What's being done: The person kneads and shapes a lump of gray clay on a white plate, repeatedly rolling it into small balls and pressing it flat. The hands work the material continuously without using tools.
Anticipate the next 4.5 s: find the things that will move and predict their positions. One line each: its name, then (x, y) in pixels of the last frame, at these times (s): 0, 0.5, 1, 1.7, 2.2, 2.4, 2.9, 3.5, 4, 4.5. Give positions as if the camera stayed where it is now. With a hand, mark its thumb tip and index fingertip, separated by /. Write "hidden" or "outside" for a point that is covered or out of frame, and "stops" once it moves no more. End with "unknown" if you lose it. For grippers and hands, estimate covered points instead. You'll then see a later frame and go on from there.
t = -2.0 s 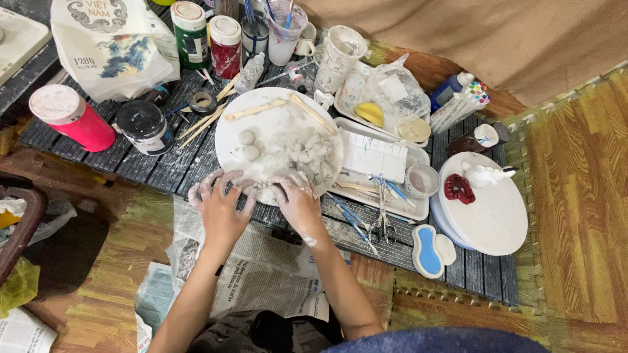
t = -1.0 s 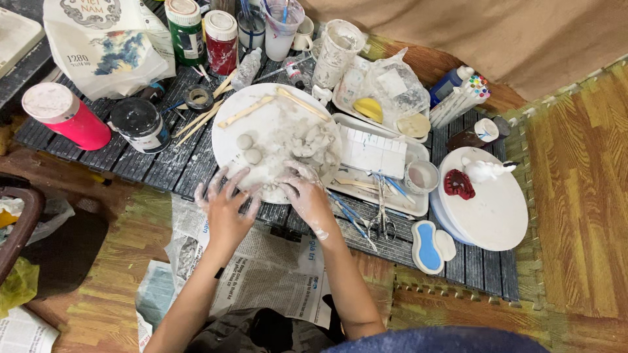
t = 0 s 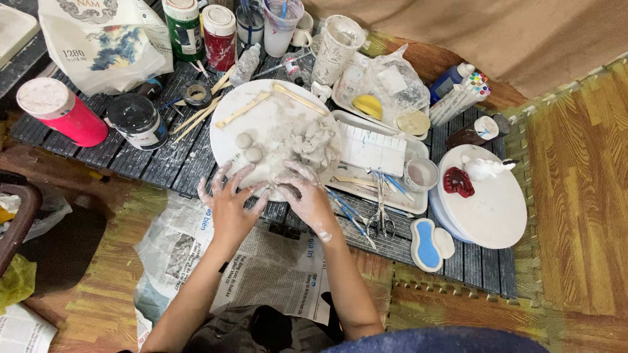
small shaped gray clay piece: (272, 185) (274, 185) (274, 185) (273, 185) (259, 181) stops
tiny pinch of gray clay: hidden hidden hidden hidden hidden hidden hidden hidden (291, 192) (277, 191)
left hand: (268, 196)/(263, 187) (269, 196)/(265, 187) (269, 196)/(265, 186) (271, 195)/(266, 186) (261, 176)/(252, 162) (285, 167)/(285, 147) (309, 165)/(307, 153) (229, 176)/(227, 160) (241, 188)/(240, 177) (262, 191)/(252, 186)
right hand: (281, 190)/(279, 180) (279, 192)/(279, 180) (279, 191)/(279, 180) (286, 190)/(280, 179) (334, 151)/(344, 136) (329, 144)/(328, 132) (327, 149)/(330, 144) (322, 183)/(322, 178) (288, 191)/(290, 187) (278, 194)/(278, 186)

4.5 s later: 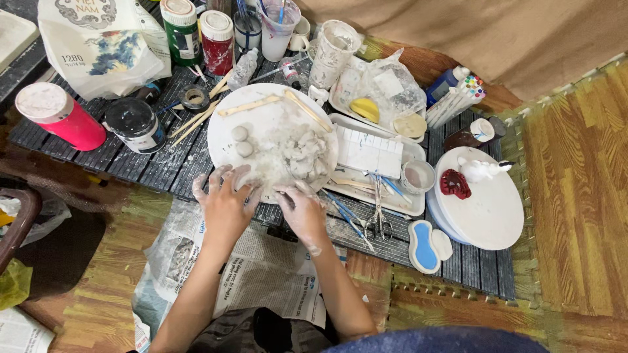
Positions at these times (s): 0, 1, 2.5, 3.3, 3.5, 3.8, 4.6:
tiny pinch of gray clay: (276, 192) (295, 188) (289, 204) (261, 195) (260, 195) (274, 209) (267, 215)
left hand: (261, 192)/(252, 188) (256, 195)/(246, 174) (281, 210)/(280, 193) (259, 201)/(255, 184) (255, 200)/(255, 185) (271, 213)/(264, 199) (251, 179)/(290, 174)
right hand: (278, 195)/(277, 188) (297, 192)/(296, 184) (290, 214)/(298, 209) (307, 169)/(319, 147) (312, 181)/(326, 160) (279, 218)/(281, 206) (265, 227)/(268, 210)

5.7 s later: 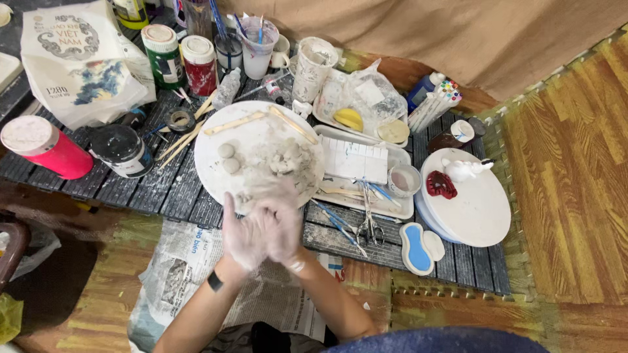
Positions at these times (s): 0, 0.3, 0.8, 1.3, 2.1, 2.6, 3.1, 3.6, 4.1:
tiny pinch of gray clay: (268, 218) (271, 217) (269, 217) (274, 206) hidden hidden hidden hidden hidden
left hand: (228, 189)/(278, 187) (232, 184)/(283, 171) (237, 190)/(283, 173) (253, 216)/(257, 177) (250, 204)/(234, 190) (248, 204)/(234, 189) (244, 205)/(234, 192) (244, 205)/(238, 194) (245, 204)/(240, 191)
right hand: (267, 208)/(258, 202) (275, 219)/(279, 217) (269, 226)/(276, 218) (274, 210)/(274, 204) (258, 194)/(254, 184) (255, 196)/(251, 187) (256, 197)/(247, 174) (262, 196)/(257, 179) (256, 196)/(255, 186)

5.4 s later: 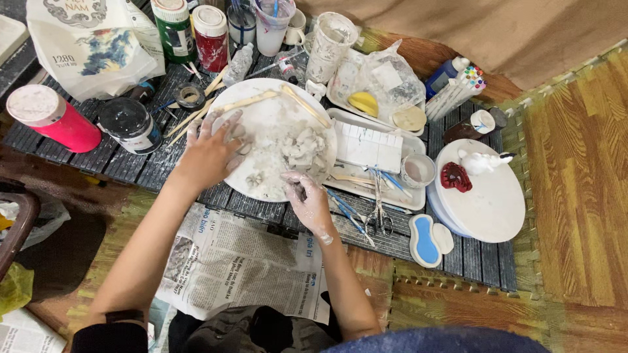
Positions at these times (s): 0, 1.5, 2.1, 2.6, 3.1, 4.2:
gray clay ball: (243, 146) (275, 202) (273, 195) (271, 201) (270, 205) (281, 201)
left hand: (239, 160)/(243, 139) (277, 213)/(273, 183) (277, 204)/(246, 173) (273, 216)/(256, 177) (274, 216)/(264, 189) (278, 215)/(266, 185)
right hand: (286, 188)/(284, 176) (280, 206)/(278, 192) (277, 204)/(280, 184) (279, 206)/(277, 190) (276, 204)/(273, 199) (284, 205)/(283, 188)

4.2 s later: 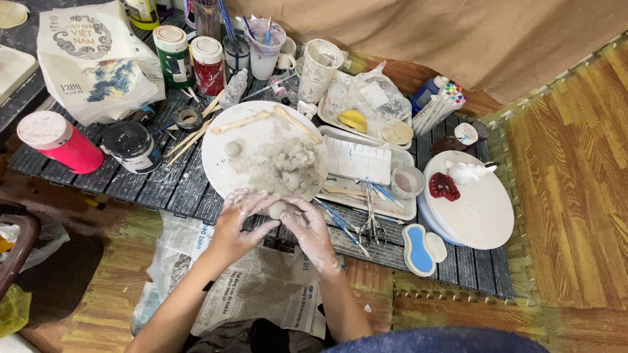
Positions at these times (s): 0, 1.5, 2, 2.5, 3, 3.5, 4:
gray clay ball: (278, 210) (277, 208) (272, 209) (253, 208) (259, 216) (248, 191) (252, 186)
left hand: (275, 225)/(263, 195) (274, 227)/(271, 199) (267, 229)/(262, 195) (255, 215)/(258, 197) (258, 233)/(260, 207) (255, 197)/(243, 184) (258, 202)/(242, 177)
right hand: (281, 214)/(279, 199) (275, 218)/(281, 198) (277, 221)/(278, 202) (269, 219)/(270, 198) (266, 224)/(270, 210) (279, 204)/(279, 200) (278, 199)/(277, 195)

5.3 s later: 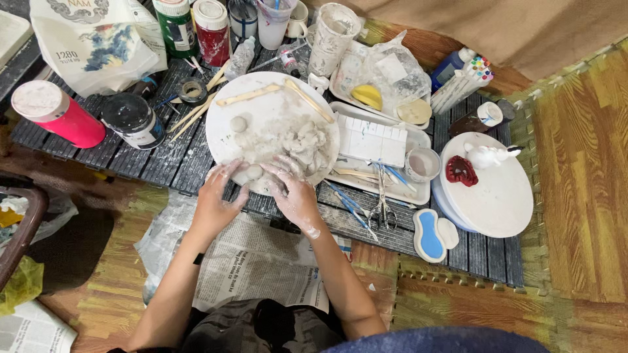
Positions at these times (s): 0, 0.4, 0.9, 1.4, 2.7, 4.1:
gray clay ball: (253, 172) (256, 173) (264, 174) (270, 169) (256, 190) (261, 180)
left hand: (248, 187)/(242, 161) (250, 189)/(250, 168) (267, 192)/(264, 164) (275, 182)/(271, 158) (268, 196)/(263, 182) (295, 210)/(291, 200)
right hand: (269, 183)/(264, 164) (268, 183)/(263, 165) (284, 178)/(283, 166) (313, 167)/(312, 156) (314, 190)/(318, 187) (306, 205)/(303, 196)

